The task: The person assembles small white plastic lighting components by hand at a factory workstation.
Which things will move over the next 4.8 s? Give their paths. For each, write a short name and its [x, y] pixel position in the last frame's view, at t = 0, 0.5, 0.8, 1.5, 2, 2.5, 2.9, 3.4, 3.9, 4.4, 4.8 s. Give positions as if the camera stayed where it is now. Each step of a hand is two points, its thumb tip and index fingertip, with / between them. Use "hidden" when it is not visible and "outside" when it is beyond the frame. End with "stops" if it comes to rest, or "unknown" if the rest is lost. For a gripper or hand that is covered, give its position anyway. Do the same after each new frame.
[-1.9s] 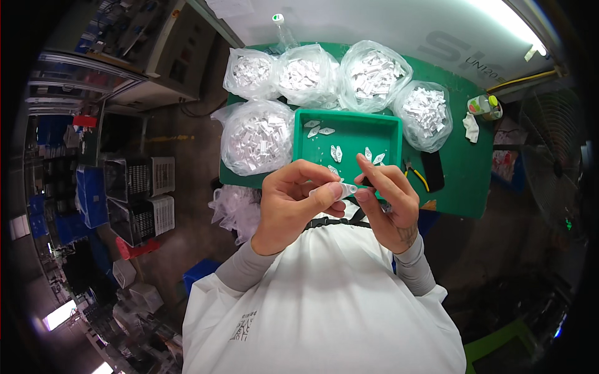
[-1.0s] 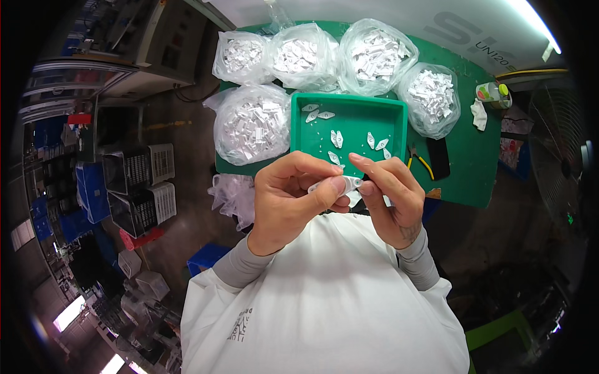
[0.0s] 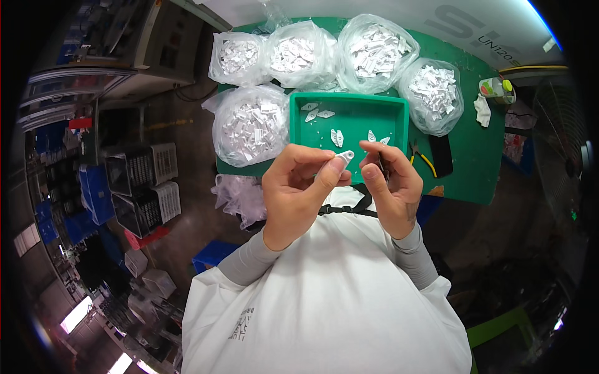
white diamond-shaped plastic part: [337, 164] [325, 115] hidden hidden hidden hidden hidden hidden hidden hidden hidden
white diamond-shaped plastic part: [334, 137] [334, 137] [334, 137] [353, 152] [358, 176] [359, 179] [359, 176] [362, 168] [322, 97] hidden hidden
white diamond-shaped plastic part: [340, 138] [340, 138] [340, 138] [340, 138] [340, 138] [340, 138] [340, 138] [340, 138] [340, 138] [320, 164] [353, 144]
slim black trimming tool: [383, 165] [383, 153] [397, 149] [388, 145] [384, 170] [383, 174] [382, 174] [381, 162] [401, 160] [410, 157] [392, 152]
left hand: [337, 165]/[331, 157] [316, 117]/[314, 113] [314, 107]/[314, 92] [347, 150]/[349, 149] [350, 172]/[355, 165] [350, 176]/[355, 169] [350, 173]/[356, 167] [355, 171]/[357, 160] [317, 96]/[316, 90] [316, 163]/[319, 157] [351, 145]/[350, 131]
right hand: [360, 169]/[362, 148] [366, 148]/[363, 146] [393, 141]/[387, 140] [386, 151]/[382, 131] [372, 178]/[374, 153] [371, 181]/[375, 160] [371, 180]/[373, 161] [371, 168]/[377, 148] [387, 151]/[386, 136] [401, 146]/[397, 133] [379, 157]/[385, 133]

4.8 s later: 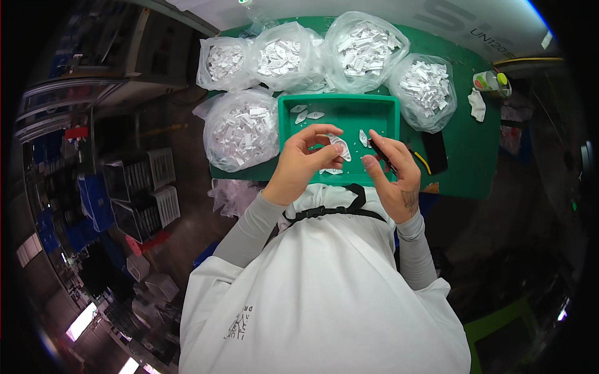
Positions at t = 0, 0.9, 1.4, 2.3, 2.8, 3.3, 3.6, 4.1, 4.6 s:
white diamond-shaped plastic part: [339, 148] [343, 163] [342, 162] [347, 162] [347, 155] hidden hidden hidden hidden
white diamond-shaped plastic part: [325, 164] [325, 164] [325, 164] [325, 164] [325, 164] [325, 164] [325, 164] [327, 166] [248, 210]
slim black trimming tool: [380, 153] [372, 170] [373, 170] [374, 159] [384, 159] [396, 159] [403, 158] [387, 157] [373, 164]
left hand: [338, 147]/[338, 133] [339, 161]/[337, 151] [339, 162]/[334, 152] [346, 170]/[335, 158] [345, 167]/[334, 154] [305, 94]/[291, 85] [321, 169]/[319, 160] [326, 165]/[326, 157] [331, 166]/[337, 162]
right hand: [366, 159]/[372, 134] [359, 177]/[365, 155] [361, 172]/[366, 154] [365, 160]/[370, 145] [367, 153]/[367, 140] [394, 136]/[383, 145] [398, 139]/[388, 138] [382, 139]/[374, 126] [360, 168]/[362, 148]

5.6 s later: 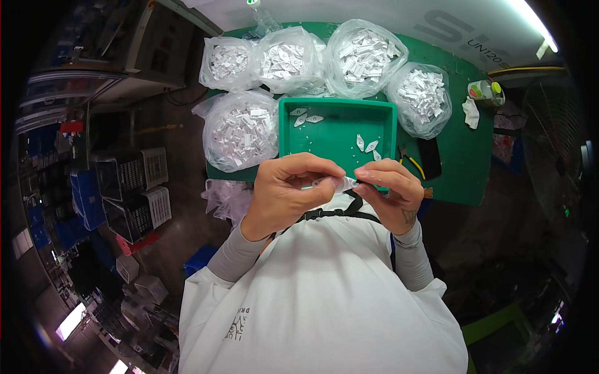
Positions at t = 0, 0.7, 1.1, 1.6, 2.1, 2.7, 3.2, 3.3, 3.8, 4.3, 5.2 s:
white diamond-shaped plastic part: [337, 185] [336, 183] [334, 184] [332, 183] [320, 164] hidden hidden hidden hidden hidden hidden
white diamond-shaped plastic part: [333, 174] [333, 174] [333, 174] [333, 174] [333, 174] [333, 174] [337, 163] [343, 168] [303, 206] [314, 213] [320, 219]
slim black trimming tool: [369, 185] [368, 178] [369, 180] [369, 183] [359, 177] [385, 217] [385, 207] [381, 211] [354, 213] [362, 220] [363, 217]
left hand: [332, 182]/[339, 172] [334, 181]/[338, 172] [332, 181]/[338, 173] [331, 181]/[338, 173] [327, 177]/[326, 166] [321, 133]/[321, 121] [334, 165]/[338, 164] [341, 171]/[344, 169] [311, 201]/[318, 190] [319, 206]/[326, 195] [325, 209]/[326, 200]
right hand: [354, 190]/[361, 173] [353, 186]/[363, 167] [353, 191]/[364, 172] [353, 188]/[363, 173] [345, 177]/[355, 166] [380, 219]/[389, 205] [377, 212]/[387, 198] [371, 206]/[383, 190] [334, 220]/[347, 198] [344, 218]/[354, 206] [352, 210]/[361, 204]

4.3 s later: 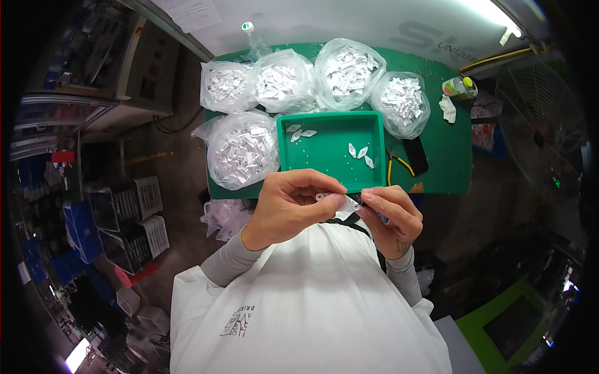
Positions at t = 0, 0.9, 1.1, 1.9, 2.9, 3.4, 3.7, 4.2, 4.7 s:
white diamond-shaped plastic part: [338, 201] [345, 205] [346, 201] [354, 183] hidden hidden hidden hidden hidden
white diamond-shaped plastic part: [296, 136] [296, 136] [296, 136] [296, 136] [304, 133] [343, 170] [355, 192] [352, 187] [356, 202]
slim black trimming tool: [373, 208] [373, 205] [373, 202] [374, 202] [371, 207] [373, 192] [376, 199] [382, 204] [377, 221]
left hand: [337, 200]/[340, 190] [342, 201]/[342, 193] [341, 198]/[338, 192] [342, 186]/[342, 179] [302, 145]/[307, 136] [344, 175]/[345, 162] [352, 198]/[360, 179] [348, 188]/[352, 165] [351, 197]/[344, 187]
right hand: [356, 210]/[365, 195] [362, 202]/[372, 192] [361, 198]/[370, 191] [355, 192]/[354, 189] [361, 201]/[364, 190] [370, 188]/[369, 175] [364, 200]/[371, 182] [366, 204]/[380, 186] [354, 217]/[372, 202]

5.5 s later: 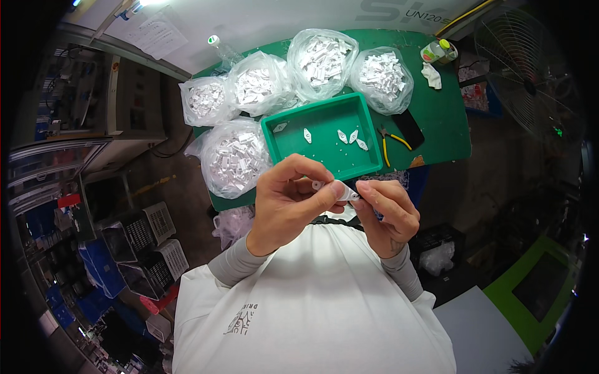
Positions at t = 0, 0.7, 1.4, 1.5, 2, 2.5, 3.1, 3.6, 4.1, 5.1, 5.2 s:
white diamond-shaped plastic part: [336, 191] [341, 191] [341, 170] [339, 166] hidden hidden hidden hidden hidden hidden hidden
white diamond-shaped plastic part: [280, 127] [280, 127] [280, 127] [280, 127] [280, 127] [280, 130] [334, 175] [333, 197] [337, 200] [345, 189] [344, 186]
slim black trimming tool: [373, 206] [372, 198] [373, 182] [372, 180] [378, 178] [371, 189] [369, 179] [357, 189] [358, 193] [366, 189] [369, 188]
left hand: [336, 188]/[328, 178] [339, 192]/[328, 186] [338, 175]/[328, 173] [337, 172]/[328, 171] [267, 113]/[262, 102] [286, 137]/[288, 134] [332, 172]/[331, 164] [328, 192]/[334, 189] [330, 197]/[337, 193] [341, 188]/[343, 183] [341, 186]/[343, 181]
right hand: [351, 201]/[360, 186] [358, 191]/[368, 178] [355, 176]/[357, 166] [353, 175]/[353, 168] [369, 168]/[363, 163] [355, 184]/[356, 170] [363, 177]/[363, 162] [346, 199]/[353, 183] [349, 203]/[355, 189] [354, 191]/[363, 179] [354, 189]/[362, 177]

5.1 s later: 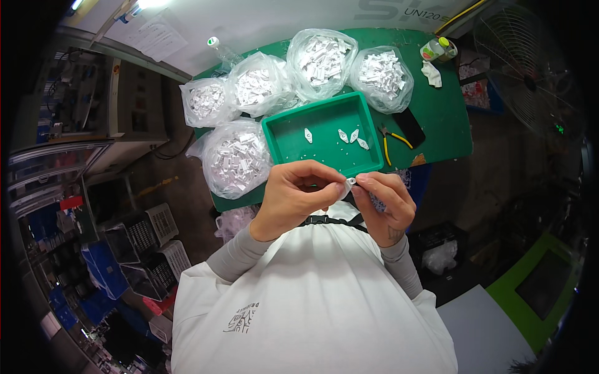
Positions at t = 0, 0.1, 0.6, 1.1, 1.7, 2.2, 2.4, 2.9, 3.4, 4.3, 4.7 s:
white diamond-shaped plastic part: [308, 136] [308, 136] [308, 136] [309, 138] [343, 169] [342, 162] [354, 161] [332, 174] [332, 191] stops
slim black trimming tool: [366, 188] [369, 187] [377, 183] [397, 192] [379, 184] [381, 184] [371, 190] [376, 171] [356, 191] stops
left hand: [340, 187]/[343, 182] [340, 185]/[342, 180] [281, 114]/[278, 108] [307, 140]/[312, 134] [334, 173]/[346, 169] [330, 176]/[306, 151] [332, 166]/[322, 149] [322, 177]/[333, 163] [322, 194]/[341, 182] [324, 191]/[344, 182] [328, 192]/[345, 179]
right hand: [354, 190]/[362, 178] [354, 188]/[362, 176] [362, 175]/[358, 172] [389, 187]/[385, 178] [353, 186]/[359, 161] [350, 180]/[357, 171] [338, 186]/[346, 177] [375, 176]/[366, 153] [348, 201]/[355, 183] [350, 201]/[356, 186] [351, 197]/[359, 181]

